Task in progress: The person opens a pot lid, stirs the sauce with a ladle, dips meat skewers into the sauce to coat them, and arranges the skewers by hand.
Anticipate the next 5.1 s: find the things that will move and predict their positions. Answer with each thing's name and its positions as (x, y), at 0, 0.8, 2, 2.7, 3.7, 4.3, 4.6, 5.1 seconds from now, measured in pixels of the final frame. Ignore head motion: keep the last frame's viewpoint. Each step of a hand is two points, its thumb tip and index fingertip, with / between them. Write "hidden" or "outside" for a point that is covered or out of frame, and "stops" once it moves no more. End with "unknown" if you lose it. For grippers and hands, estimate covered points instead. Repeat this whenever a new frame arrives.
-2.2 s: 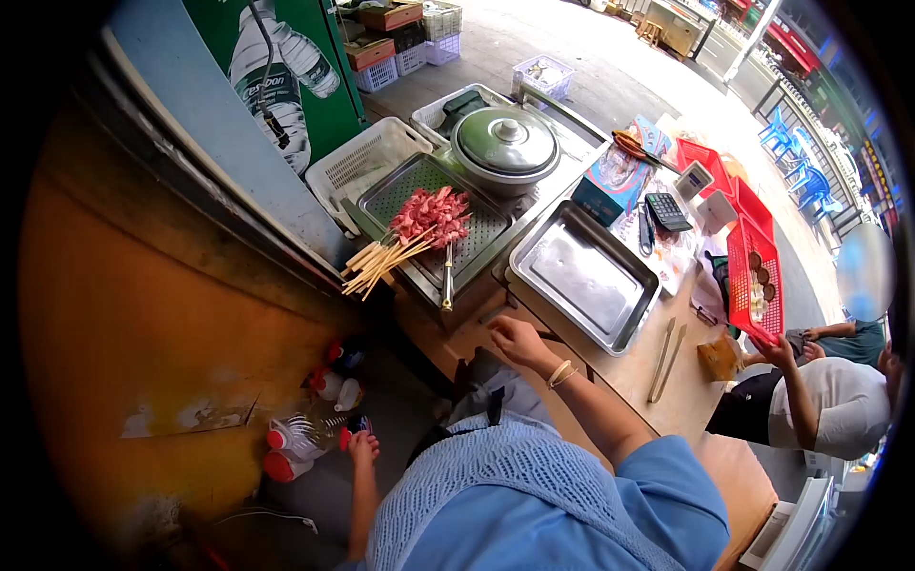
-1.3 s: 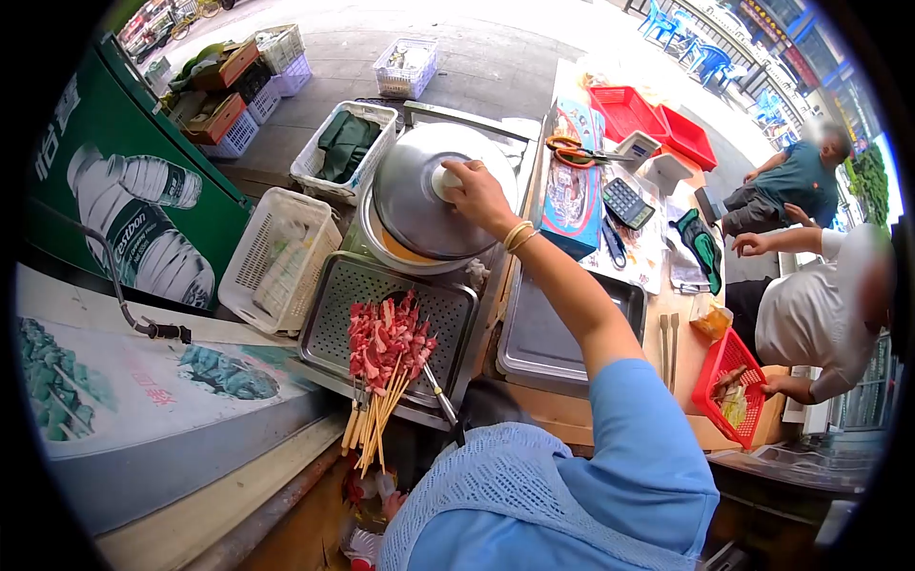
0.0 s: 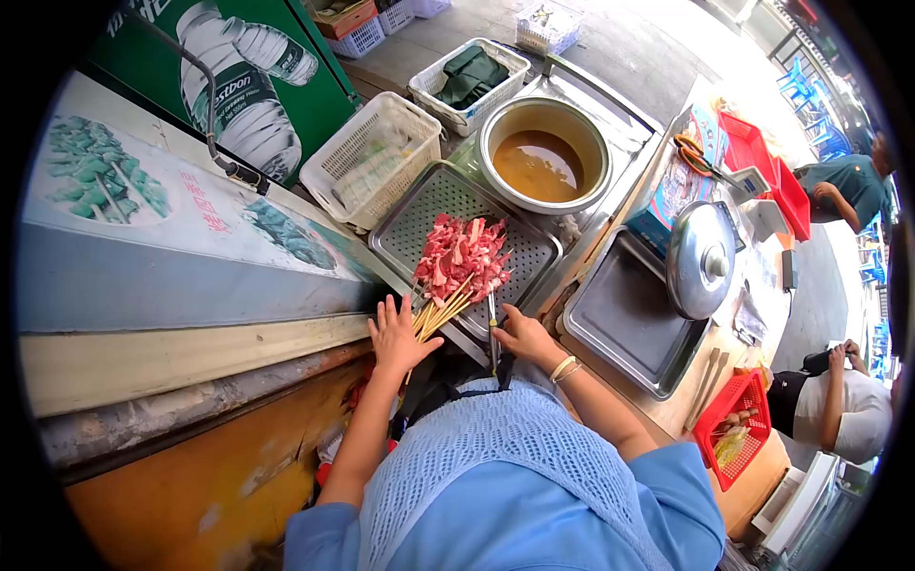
metal ladle with cream handle: (492, 317) (537, 280) (586, 176) (548, 170) (568, 206) (545, 167) (554, 193) (583, 196)
bunch of wooden-handled meat skewers: (436, 268) (433, 259) (441, 239) stops
left hand: (431, 335)/(401, 292) (428, 334)/(404, 292) (493, 316)/(485, 300) (489, 308)/(479, 293) (504, 206)/(496, 199) (508, 191)/(499, 191) (508, 195)/(509, 197) (498, 192)/(503, 194)
right hand: (497, 333)/(506, 309) (525, 333)/(537, 323) (585, 186)/(593, 177) (556, 182)/(560, 169) (593, 213)/(595, 200) (556, 171)/(561, 161) (582, 199)/(581, 187) (605, 223)/(612, 214)

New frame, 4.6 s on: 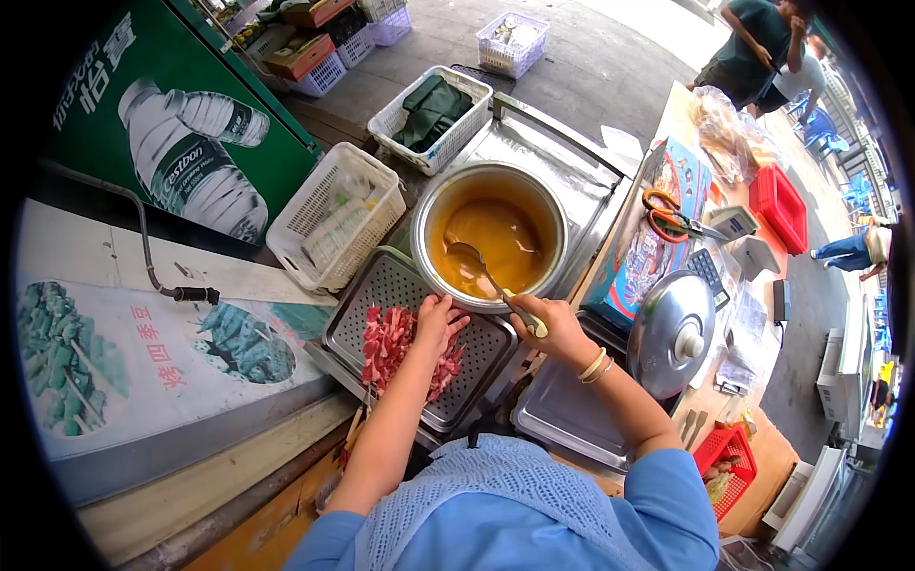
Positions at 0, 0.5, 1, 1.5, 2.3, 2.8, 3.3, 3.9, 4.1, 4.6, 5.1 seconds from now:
metal ladle with cream handle: (497, 288) (553, 291) (508, 260) (572, 283) (566, 300) (533, 271) (525, 308) (528, 252) (557, 263) (504, 288) (542, 258)
right hand: (516, 320)/(515, 303) (547, 338)/(556, 326) (500, 300)/(509, 290) (562, 320)/(572, 310) (561, 328)/(570, 320) (523, 308)/(530, 295) (523, 338)/(528, 325) (521, 301)/(524, 290) (551, 305)/(557, 293) (518, 315)/(521, 301) (547, 301)/(546, 282)

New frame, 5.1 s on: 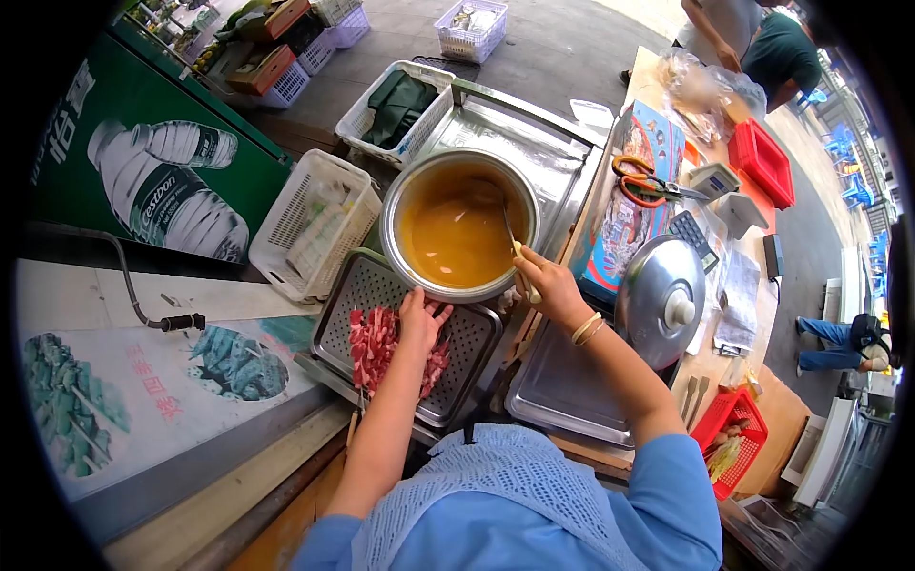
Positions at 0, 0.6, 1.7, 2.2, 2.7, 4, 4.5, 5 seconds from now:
metal ladle with cream handle: (512, 240) (493, 238) (498, 240) (471, 284) (495, 239) (513, 266) (454, 264) (508, 273)
right hand: (522, 283)/(519, 264) (504, 283)/(500, 259) (513, 281)/(507, 260) (491, 311)/(489, 296) (509, 285)/(503, 265) (522, 299)/(519, 285) (482, 306)/(470, 288) (524, 309)/(520, 293)

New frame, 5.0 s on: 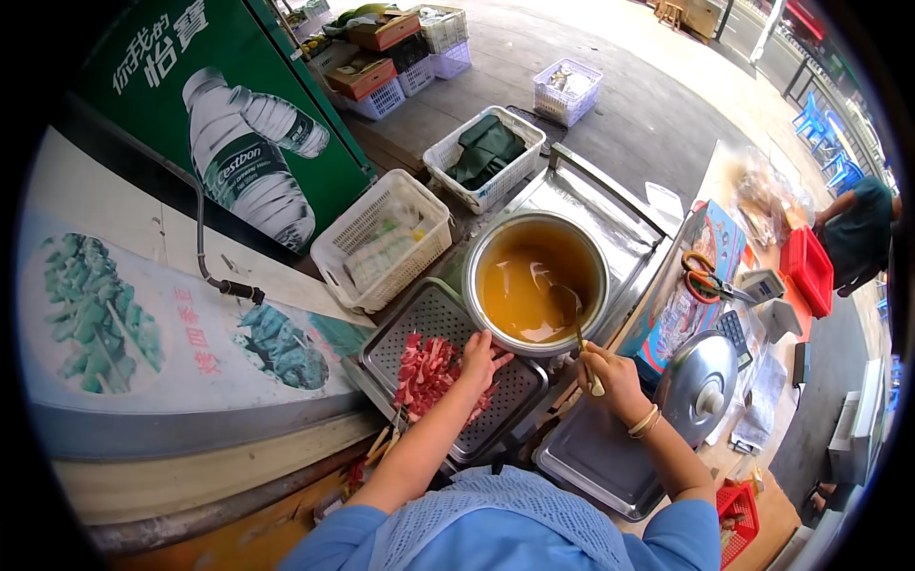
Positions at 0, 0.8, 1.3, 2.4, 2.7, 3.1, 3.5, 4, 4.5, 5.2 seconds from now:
metal ladle with cream handle: (579, 337) (566, 297) (562, 345) (536, 293) (510, 323) (575, 337) (578, 300) (551, 328) (575, 313) (530, 330)
right hand: (584, 372)/(585, 356) (576, 342)/(570, 324) (566, 377)/(568, 364) (531, 327)/(535, 312) (514, 363)/(515, 347) (600, 352)/(599, 346) (588, 312)/(590, 306) (569, 339)/(571, 334) (572, 335)/(578, 326) (545, 359)/(547, 345)

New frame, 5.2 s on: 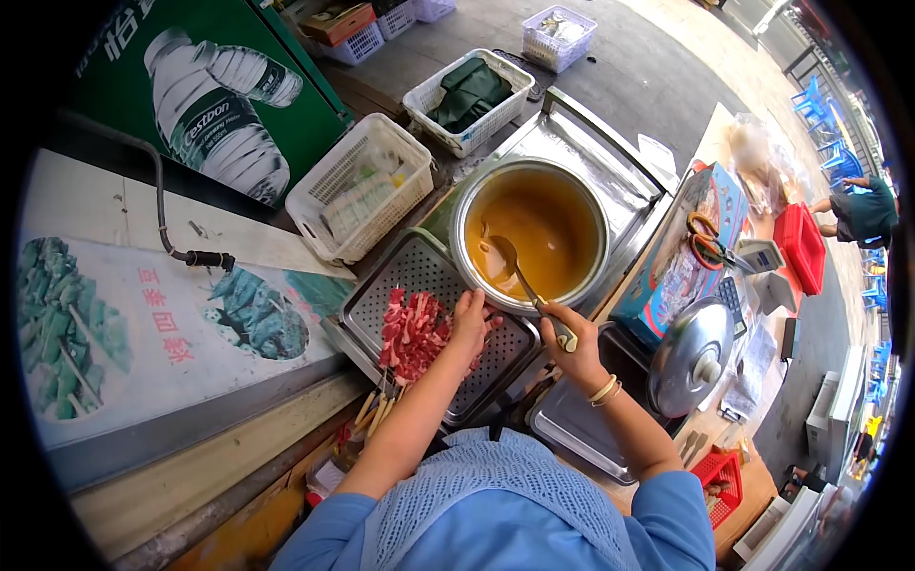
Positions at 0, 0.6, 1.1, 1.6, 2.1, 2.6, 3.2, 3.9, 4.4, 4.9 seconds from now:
metal ladle with cream handle: (529, 291) (550, 264) (575, 257) (531, 313) (577, 261) (530, 307) (571, 270) (521, 343) (506, 365) (505, 366)
left hand: (478, 289)/(486, 289) (479, 288)/(487, 289) (478, 288)/(486, 288) (478, 288)/(487, 289) (477, 288)/(487, 290) (478, 289)/(487, 288) (478, 290)/(486, 291) (370, 388)/(369, 386) (395, 414)/(377, 394) (394, 410)/(396, 406)
right hand: (545, 323)/(548, 308) (563, 289)/(566, 278) (582, 284)/(585, 273) (547, 351)/(549, 338) (577, 296)/(579, 281) (542, 349)/(545, 334) (577, 305)/(579, 292) (553, 357)/(554, 345) (542, 383)/(546, 361) (537, 381)/(541, 356)

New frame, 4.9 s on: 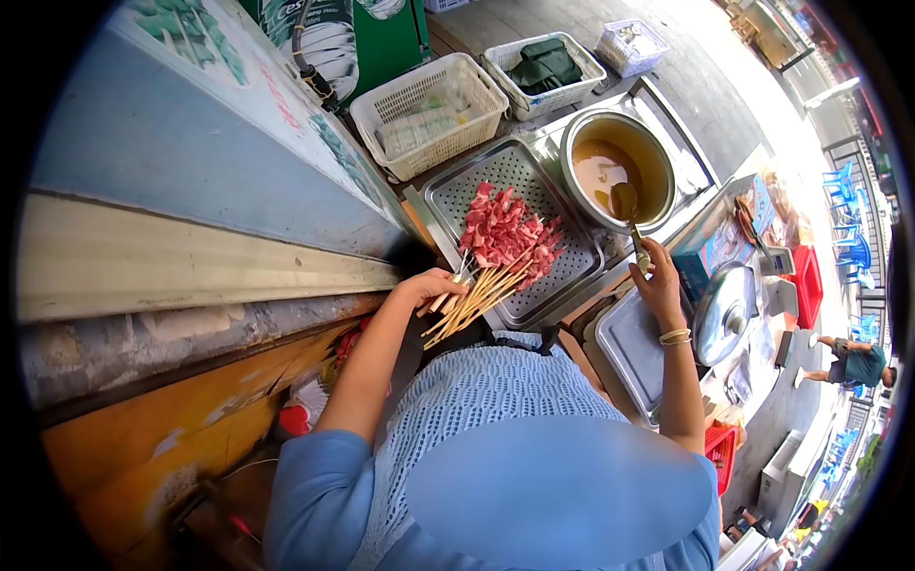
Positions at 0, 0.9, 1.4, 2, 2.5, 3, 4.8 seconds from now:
metal ladle with cream handle: (633, 228) (605, 176) (605, 176) (605, 176) (605, 176) (624, 172) (680, 216)
bunch of wooden-handled meat skewers: (479, 238) (475, 228) (462, 195) (528, 228) (504, 213) (499, 217) (554, 179)
left hand: (466, 291)/(464, 291) (456, 286)/(457, 280) (497, 287)/(500, 270) (524, 350)/(525, 339) (523, 339)/(528, 322) (515, 315)/(506, 304) (548, 271)/(547, 269)
right hand: (635, 267)/(644, 242) (604, 271)/(612, 247) (550, 287)/(550, 271) (509, 297)/(485, 279) (537, 313)/(516, 297) (573, 171)/(583, 158) (652, 228)/(651, 218)

